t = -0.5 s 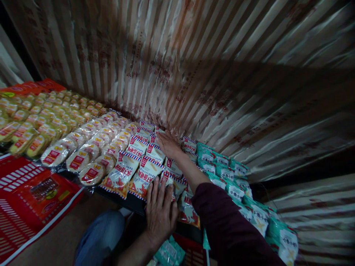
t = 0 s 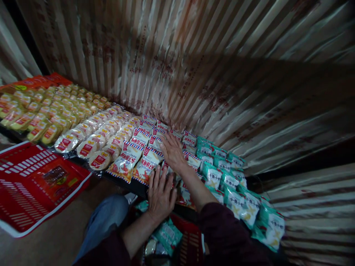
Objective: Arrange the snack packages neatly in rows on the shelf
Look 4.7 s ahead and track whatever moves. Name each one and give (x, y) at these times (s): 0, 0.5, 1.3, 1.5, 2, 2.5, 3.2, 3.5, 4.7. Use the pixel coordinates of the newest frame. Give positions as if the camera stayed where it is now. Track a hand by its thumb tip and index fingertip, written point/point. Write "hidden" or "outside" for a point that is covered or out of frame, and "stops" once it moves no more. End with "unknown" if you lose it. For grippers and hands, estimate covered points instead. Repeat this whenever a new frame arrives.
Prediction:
left hand: (174, 188)/(174, 174) (174, 192)/(178, 177) (176, 193)/(179, 178) (175, 192)/(182, 180) (177, 194)/(184, 183) (180, 196)/(184, 182) (183, 202)/(190, 190) (188, 212)/(199, 201) (183, 205)/(192, 199)
right hand: (162, 145)/(161, 137) (188, 197)/(194, 182) (182, 195)/(193, 183) (183, 198)/(192, 186) (187, 194)/(196, 182) (192, 171)/(196, 163) (203, 145)/(197, 142) (198, 146)/(192, 145) (187, 145)/(187, 147)

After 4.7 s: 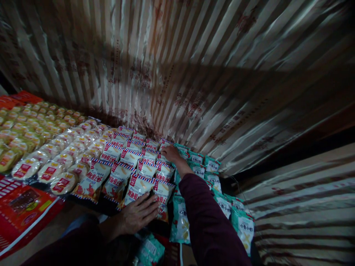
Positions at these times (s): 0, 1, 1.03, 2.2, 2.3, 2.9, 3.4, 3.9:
right hand: (162, 153)/(162, 154) (171, 147)/(168, 144) (171, 147)/(168, 144) (172, 163)/(171, 160) (173, 163)/(171, 159) (174, 161)/(173, 160) (178, 157)/(173, 154) (179, 154)/(174, 149)

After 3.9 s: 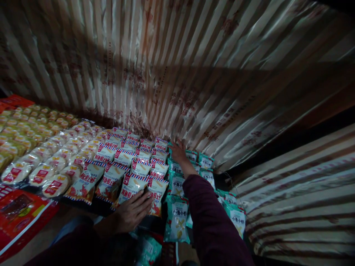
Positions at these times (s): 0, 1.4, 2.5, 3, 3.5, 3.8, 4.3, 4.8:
teal snack packet: (177, 220) (177, 220) (176, 212) (175, 208) stops
left hand: (145, 216)/(154, 206) (145, 219)/(152, 207) (143, 217)/(152, 206) (143, 218)/(152, 207) (143, 218)/(152, 207) (143, 218)/(152, 208) (142, 220)/(151, 210) (158, 250)/(169, 233)
right hand: (174, 152)/(168, 148) (174, 174)/(173, 168) (171, 219)/(182, 208) (167, 215)/(183, 207) (165, 214)/(180, 207) (164, 220)/(183, 213) (163, 226)/(184, 219) (169, 230)/(184, 219)

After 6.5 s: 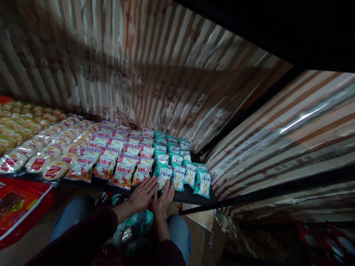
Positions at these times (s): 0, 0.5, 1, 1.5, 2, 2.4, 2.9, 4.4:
left hand: (150, 194)/(160, 184) (138, 191)/(145, 180) (120, 187)/(126, 174) (121, 185)/(126, 172) (85, 179)/(81, 165) (85, 178)/(79, 165) (82, 178)/(79, 165) (37, 159)/(27, 153)
right hand: (157, 189)/(170, 181) (142, 189)/(148, 176) (136, 183)/(143, 172) (131, 184)/(137, 171) (90, 180)/(88, 166) (87, 178)/(82, 164) (84, 179)/(81, 165) (89, 187)/(85, 173)

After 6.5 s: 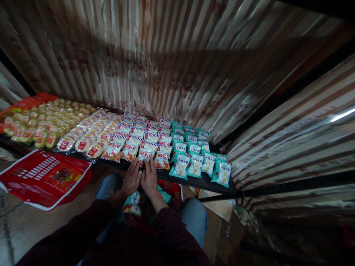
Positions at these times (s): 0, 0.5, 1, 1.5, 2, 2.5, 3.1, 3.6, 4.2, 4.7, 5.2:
left hand: (140, 172)/(141, 161) (134, 162)/(135, 152) (134, 161)/(135, 151) (148, 164)/(151, 154) (155, 170)/(160, 161) (156, 174)/(161, 163) (156, 176)/(161, 166) (155, 179)/(160, 170) (154, 179)/(159, 171) (156, 180)/(161, 170) (157, 181)/(163, 170)
right hand: (145, 172)/(145, 160) (147, 174)/(146, 160) (147, 172)/(146, 159) (158, 166)/(162, 157) (160, 167)/(164, 157) (160, 164)/(164, 154) (158, 161)/(162, 152) (157, 170)/(163, 160) stops

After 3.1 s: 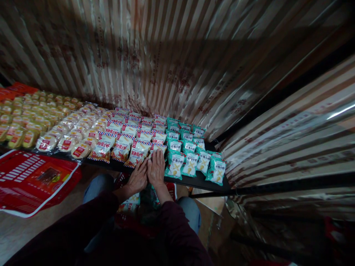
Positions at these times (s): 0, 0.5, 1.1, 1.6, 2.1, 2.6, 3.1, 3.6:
right hand: (150, 160)/(155, 151) (150, 170)/(155, 159) (150, 170)/(155, 159) (151, 170)/(155, 160) (151, 170)/(156, 160) (151, 172)/(156, 161) (150, 172)/(156, 161) (151, 177)/(157, 166)

